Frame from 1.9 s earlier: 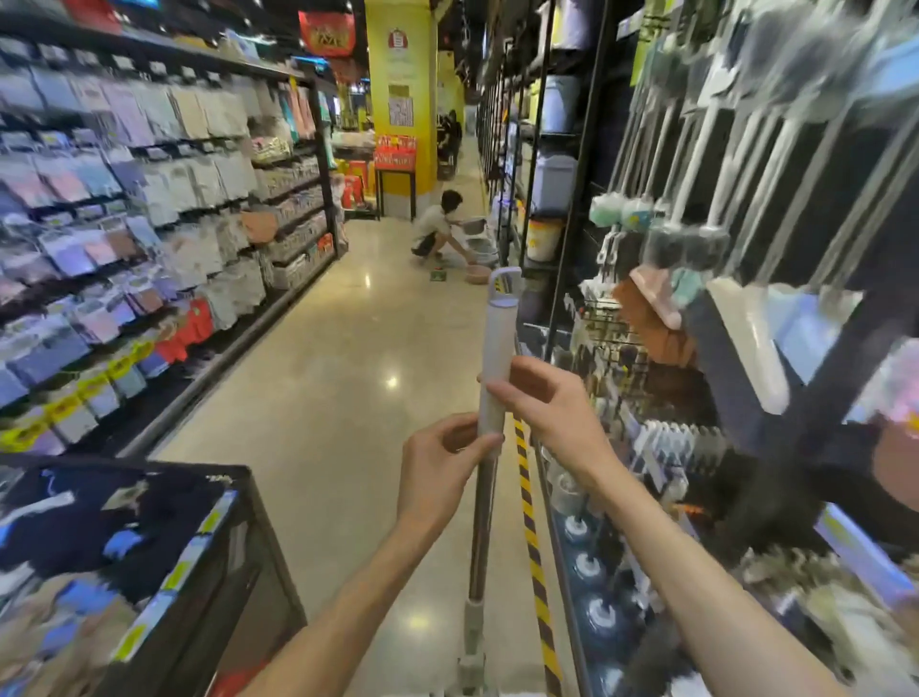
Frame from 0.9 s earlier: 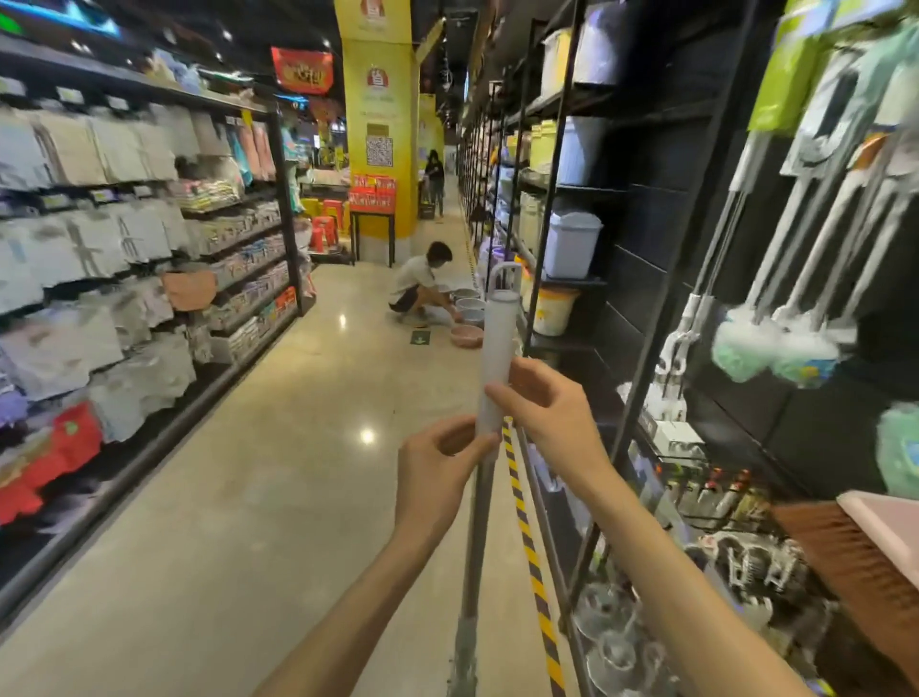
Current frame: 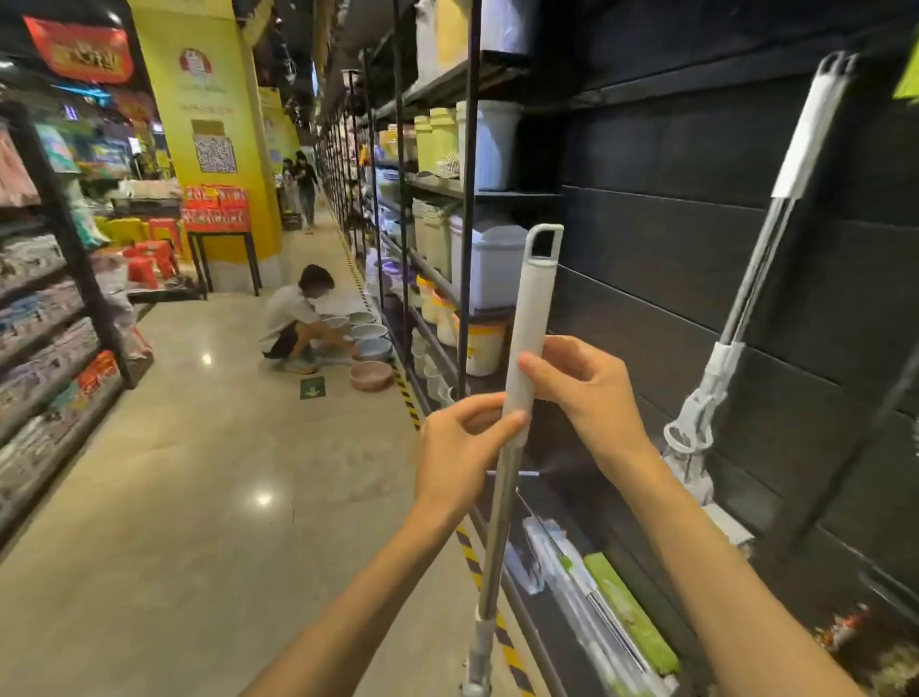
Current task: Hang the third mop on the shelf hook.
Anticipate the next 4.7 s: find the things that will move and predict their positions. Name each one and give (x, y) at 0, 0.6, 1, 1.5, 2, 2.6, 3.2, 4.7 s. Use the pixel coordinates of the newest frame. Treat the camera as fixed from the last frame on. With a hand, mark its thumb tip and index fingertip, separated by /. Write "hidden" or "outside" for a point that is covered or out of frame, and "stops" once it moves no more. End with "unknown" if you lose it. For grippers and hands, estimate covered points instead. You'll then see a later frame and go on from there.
white mop with steel pole: (491, 575) (506, 385) (543, 335) (600, 288) (628, 285) (664, 300) (687, 299) (660, 296)
left hand: (521, 412)/(513, 393) (556, 295)/(561, 290) (610, 250)/(618, 247) (667, 173)/(676, 168) (703, 153)/(710, 149) (747, 164)/(755, 165) (769, 167)/(774, 171) (650, 347)/(670, 342)
right hand: (523, 360)/(526, 341) (565, 258)/(570, 255) (618, 212)/(622, 209) (678, 127)/(689, 129) (717, 108)/(725, 110) (763, 126)/(780, 129) (783, 132)/(807, 127) (661, 367)/(716, 343)

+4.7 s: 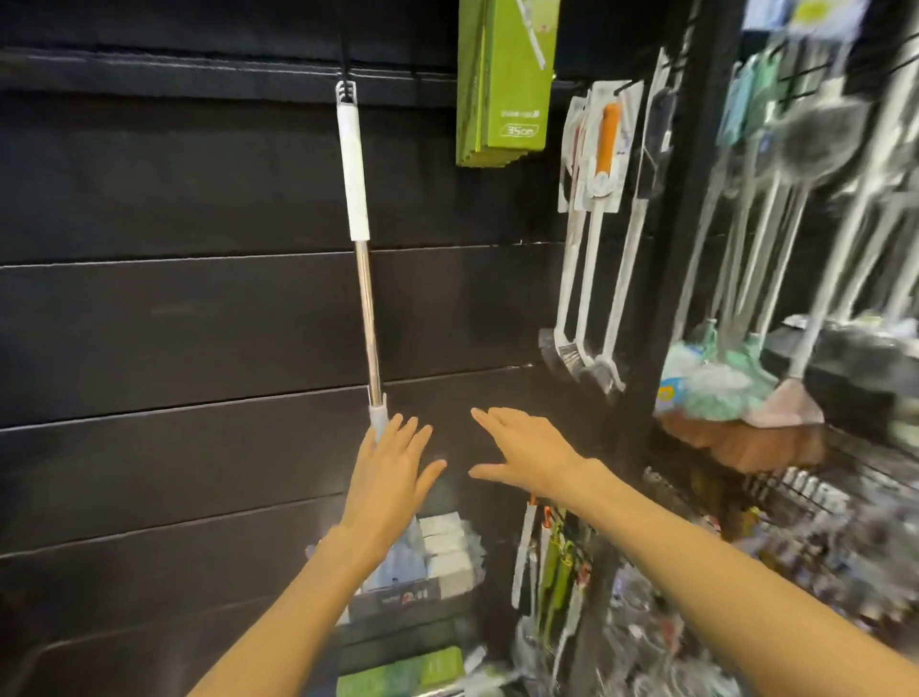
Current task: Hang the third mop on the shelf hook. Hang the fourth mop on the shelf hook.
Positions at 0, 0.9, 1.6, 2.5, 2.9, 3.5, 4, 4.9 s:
left hand: (442, 456)/(425, 432) outside outside outside outside outside outside outside
right hand: (470, 465)/(475, 403) outside outside outside outside outside outside outside

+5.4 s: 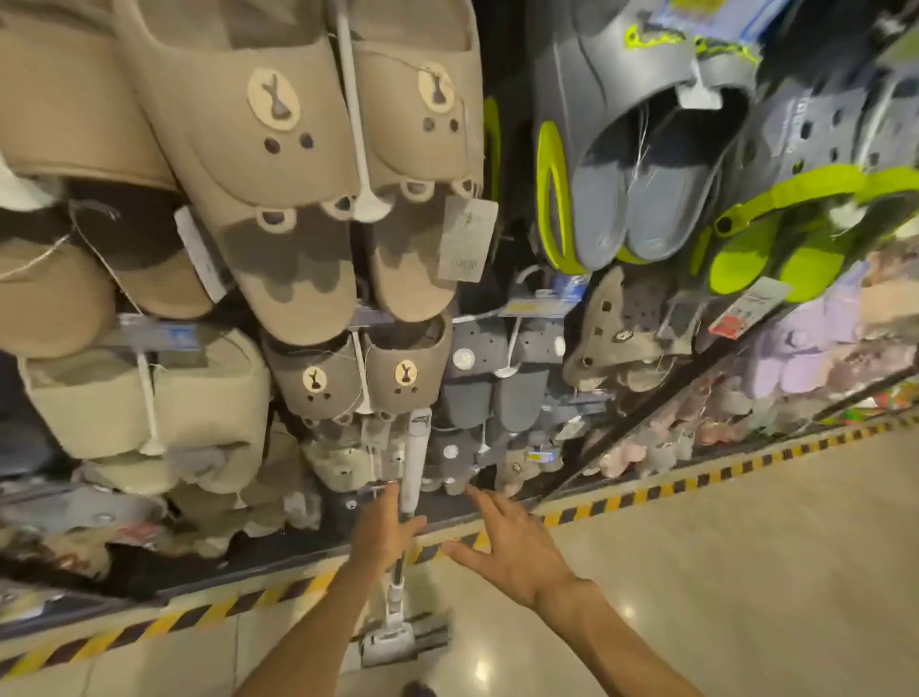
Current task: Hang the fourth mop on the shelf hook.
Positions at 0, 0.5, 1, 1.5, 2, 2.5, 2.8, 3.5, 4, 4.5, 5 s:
white mop with steel pole: (398, 568) (406, 592) (370, 616) (190, 690) outside hidden hidden hidden hidden hidden hidden
left hand: (425, 522)/(406, 498) (425, 570)/(417, 562) (369, 619)/(370, 614) outside unknown
right hand: (443, 542)/(468, 482) (425, 552)/(420, 506) (352, 612)/(344, 582) outside unknown

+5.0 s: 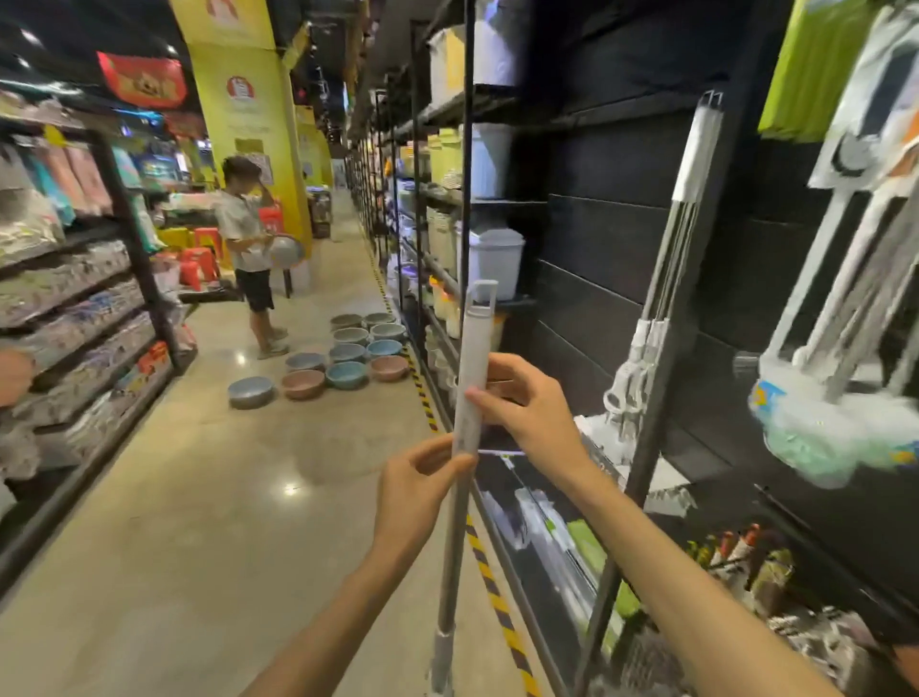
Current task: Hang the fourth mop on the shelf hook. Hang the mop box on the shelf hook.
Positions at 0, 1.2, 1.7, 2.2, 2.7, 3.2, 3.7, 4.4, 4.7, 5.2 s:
white mop with steel pole: (448, 596) (551, 351) (575, 302) (591, 261) (612, 273) (626, 288) (633, 294) (633, 308) stops
left hand: (472, 460)/(471, 438) (566, 269)/(569, 263) (594, 215)/(600, 210) (593, 176)/(605, 172) (624, 180)/(633, 177) (655, 182)/(660, 181) (665, 184)/(667, 185) (639, 225)/(645, 208) (611, 311)/(629, 294) (506, 416)/(543, 434)
right hand: (472, 389)/(478, 359) (571, 236)/(578, 226) (598, 176)/(612, 166) (604, 134)/(620, 124) (637, 140)/(649, 131) (667, 145)/(681, 137) (680, 148)/(696, 138) (655, 227)/(683, 212) (614, 329)/(652, 311) (502, 449)/(543, 461)

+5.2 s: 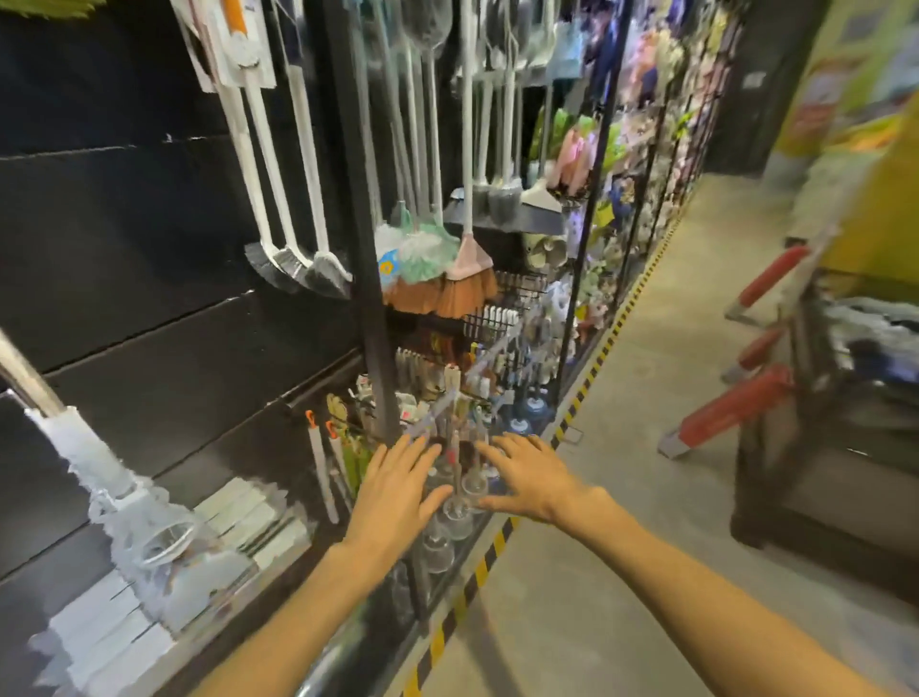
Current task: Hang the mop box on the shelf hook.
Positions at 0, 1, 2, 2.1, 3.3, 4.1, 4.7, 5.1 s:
left hand: (451, 484)/(435, 450) outside outside outside outside outside outside outside
right hand: (475, 498)/(476, 434) outside outside outside outside outside outside outside

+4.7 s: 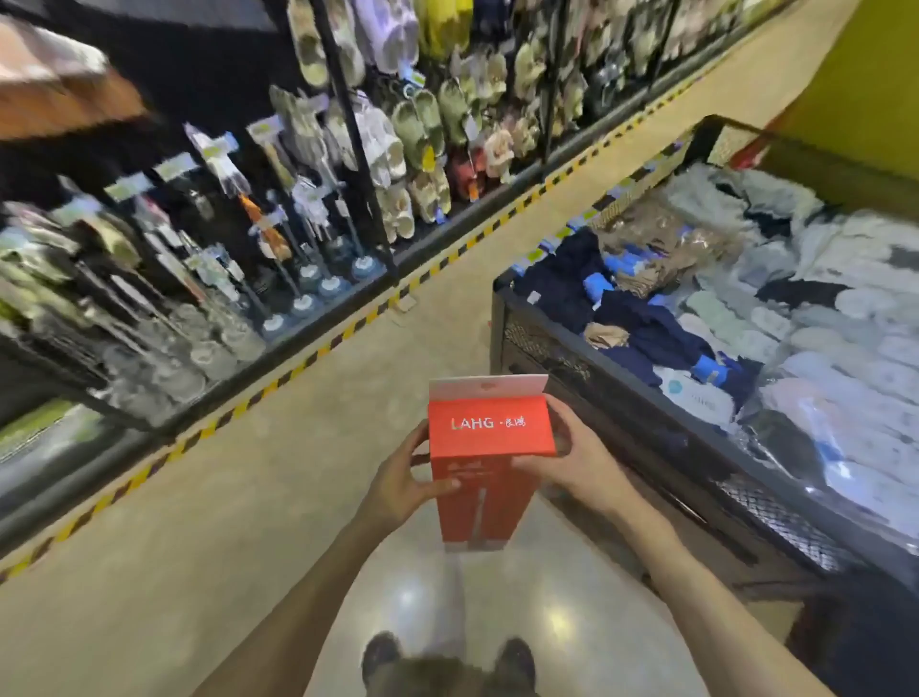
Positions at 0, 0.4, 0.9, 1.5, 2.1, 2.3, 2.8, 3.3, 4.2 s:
red LAHG mop box: (485, 481) (276, 469) outside outside outside outside hidden hidden hidden
left hand: (464, 484)/(439, 421) (165, 485)/(113, 422) outside outside unknown
right hand: (509, 462)/(528, 395) (193, 433)/(198, 349) outside outside unknown

